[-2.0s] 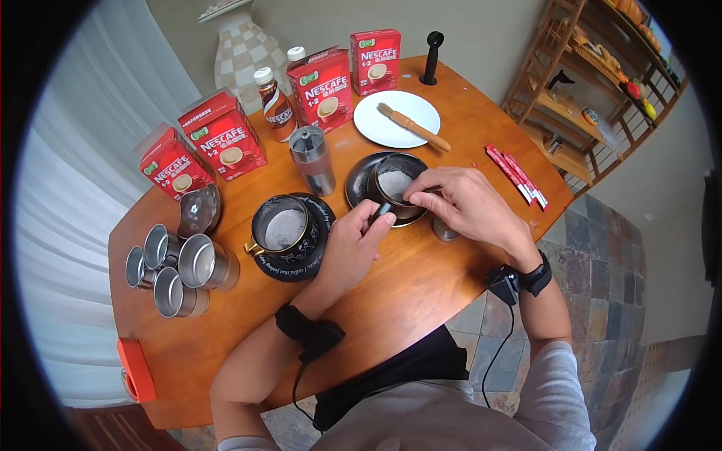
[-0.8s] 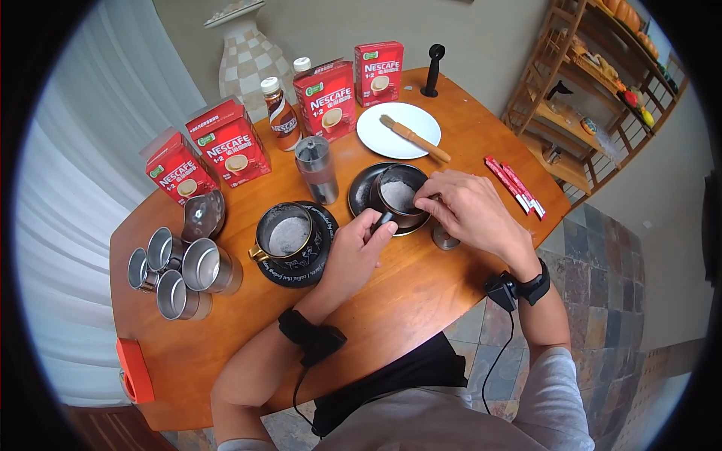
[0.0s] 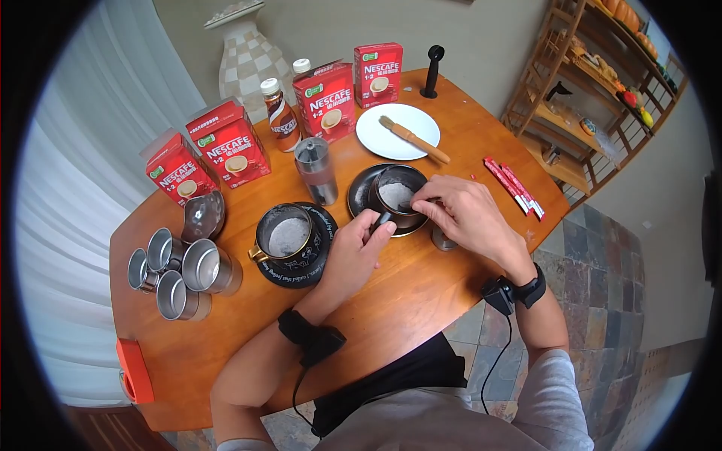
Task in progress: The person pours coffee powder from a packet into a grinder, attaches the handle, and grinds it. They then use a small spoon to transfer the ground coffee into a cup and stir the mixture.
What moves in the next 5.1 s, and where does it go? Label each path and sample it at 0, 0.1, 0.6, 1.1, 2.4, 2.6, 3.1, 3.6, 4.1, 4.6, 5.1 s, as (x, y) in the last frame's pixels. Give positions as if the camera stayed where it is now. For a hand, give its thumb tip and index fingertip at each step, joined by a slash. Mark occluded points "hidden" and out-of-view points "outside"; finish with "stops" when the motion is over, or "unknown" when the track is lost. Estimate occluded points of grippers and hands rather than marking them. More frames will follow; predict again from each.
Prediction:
small spoon with black handle: (408, 206) (408, 208) (407, 210) (407, 210) (405, 209) (406, 209) (408, 211) (417, 198) (405, 188) (406, 201) (410, 182)
right hand: (419, 206)/(423, 203) (420, 210)/(423, 207) (417, 215)/(418, 205) (420, 215)/(421, 208) (413, 229)/(408, 210) (412, 229)/(408, 210) (413, 234)/(409, 214) (419, 205)/(419, 201) (419, 198)/(416, 194) (419, 202)/(413, 197) (422, 196)/(419, 188)

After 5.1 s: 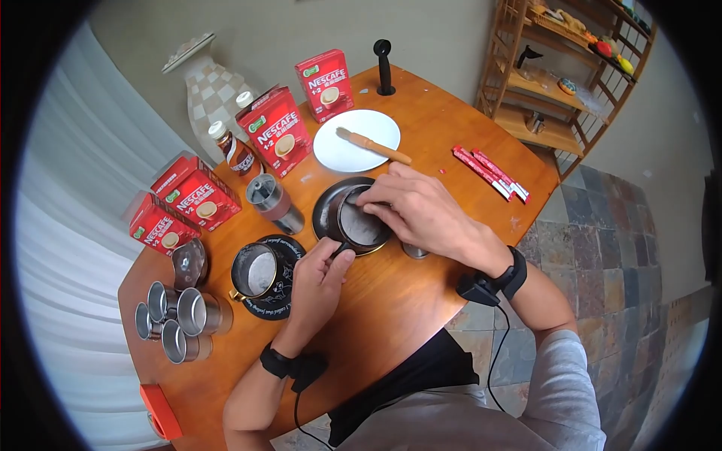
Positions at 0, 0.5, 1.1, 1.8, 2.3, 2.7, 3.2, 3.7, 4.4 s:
small spoon with black handle: (358, 202) (377, 203) (379, 198) (372, 205) (366, 225) (371, 225) (385, 210) hidden hidden
left hand: (351, 251)/(346, 259) (347, 252)/(343, 263) (345, 253)/(343, 264) (348, 258)/(341, 267) (351, 260)/(343, 265) (351, 259)/(344, 263) (348, 261)/(341, 262) (340, 253)/(337, 265) (332, 236)/(335, 251)
right hand: (373, 213)/(369, 206) (376, 202)/(382, 191) (387, 201)/(391, 198) (364, 208)/(378, 202) (369, 233)/(386, 227) (374, 233)/(389, 224) (391, 217)/(397, 207) (378, 207)/(388, 200) (363, 192)/(382, 179)

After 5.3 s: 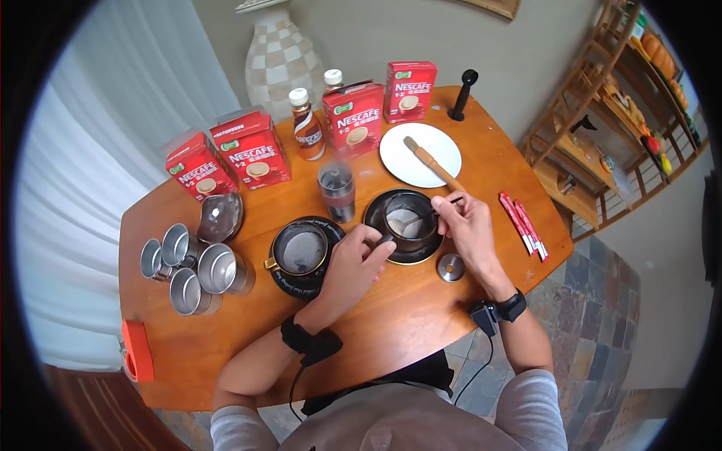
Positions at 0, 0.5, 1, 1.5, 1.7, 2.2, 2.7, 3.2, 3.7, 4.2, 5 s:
small spoon with black handle: (426, 214) (436, 210) (447, 196) (311, 244) (308, 238) (317, 250) (446, 191) (427, 203) (413, 212) (415, 233) (436, 227)
left hand: (390, 245)/(380, 247) (391, 257)/(372, 233) (427, 348)/(420, 343) (439, 365)/(432, 359) (439, 364)/(430, 360) (441, 364)/(417, 366) (425, 300)/(408, 301) (392, 243)/(384, 248) (397, 246)/(390, 258) (399, 267)/(384, 275) (393, 266)/(391, 265)
right hand: (434, 198)/(438, 213) (449, 193)/(452, 207) (463, 176)/(464, 194) (315, 244)/(324, 237) (316, 240)/(323, 233) (323, 257)/(327, 247) (456, 182)/(459, 184) (431, 199)/(442, 199) (420, 209)/(427, 204) (419, 231)/(427, 225) (434, 240)/(443, 233)

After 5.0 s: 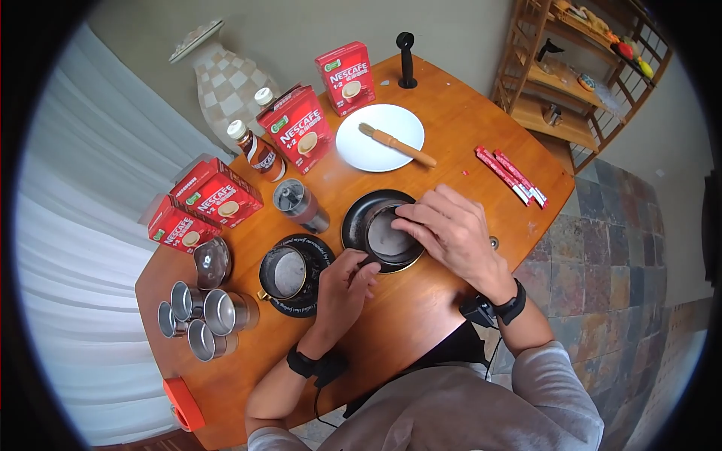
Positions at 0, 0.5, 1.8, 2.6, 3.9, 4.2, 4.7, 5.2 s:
small spoon with black handle: (398, 215) (392, 223) (402, 235) (399, 243) (402, 244) (401, 225) (400, 248) (417, 237)
right hand: (400, 230)/(407, 219) (404, 242)/(407, 229) (411, 240)/(419, 232) (407, 249)/(413, 241) (411, 253)/(416, 244) (411, 238)/(415, 227) (411, 255)/(414, 243) (420, 238)/(428, 229)

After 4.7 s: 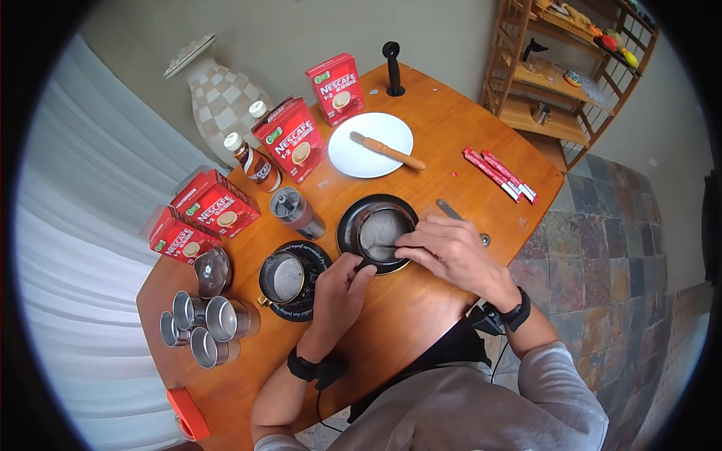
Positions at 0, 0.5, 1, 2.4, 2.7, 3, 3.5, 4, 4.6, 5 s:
small spoon with black handle: (393, 247) (408, 235) (405, 233) (399, 214) (402, 209) (364, 207) (280, 276) (359, 220) (394, 214) (387, 235)
left hand: (369, 268)/(363, 271) (373, 271)/(362, 272) (375, 271)/(364, 271) (369, 262)/(369, 271) (368, 259)/(369, 267) (370, 258)/(369, 265) (372, 258)/(362, 246) (369, 259)/(367, 263) (370, 263)/(369, 267) (372, 265)/(369, 273)
right hand: (404, 253)/(405, 242) (411, 236)/(418, 227) (415, 243)/(420, 234) (408, 203)/(410, 214) (416, 195)/(418, 207) (378, 188)/(382, 202) (290, 282)/(289, 271) (374, 222)/(374, 213) (400, 223)/(409, 218) (398, 245)/(405, 236)

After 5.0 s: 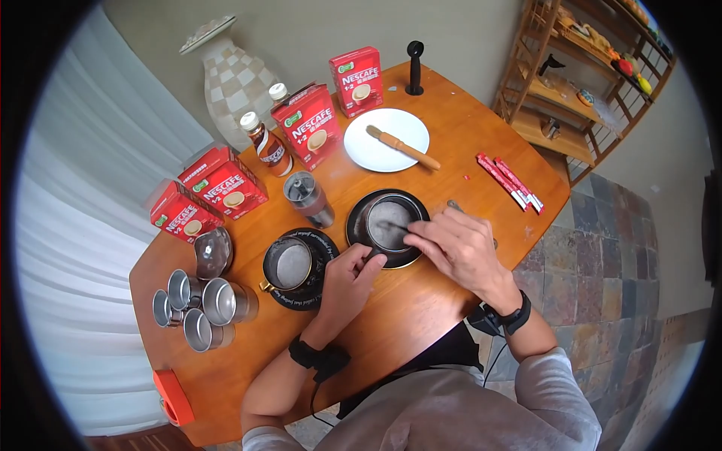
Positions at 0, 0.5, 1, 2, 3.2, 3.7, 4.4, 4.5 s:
small spoon with black handle: (403, 229) (407, 235) (399, 244) (405, 229) (409, 219) (407, 220) (410, 223) (413, 235)
right hand: (412, 240)/(420, 232) (415, 245)/(421, 238) (407, 254)/(412, 244) (411, 231)/(421, 226) (428, 230)/(431, 225) (426, 227)/(431, 223) (428, 236)/(435, 231) (426, 244)/(434, 238)

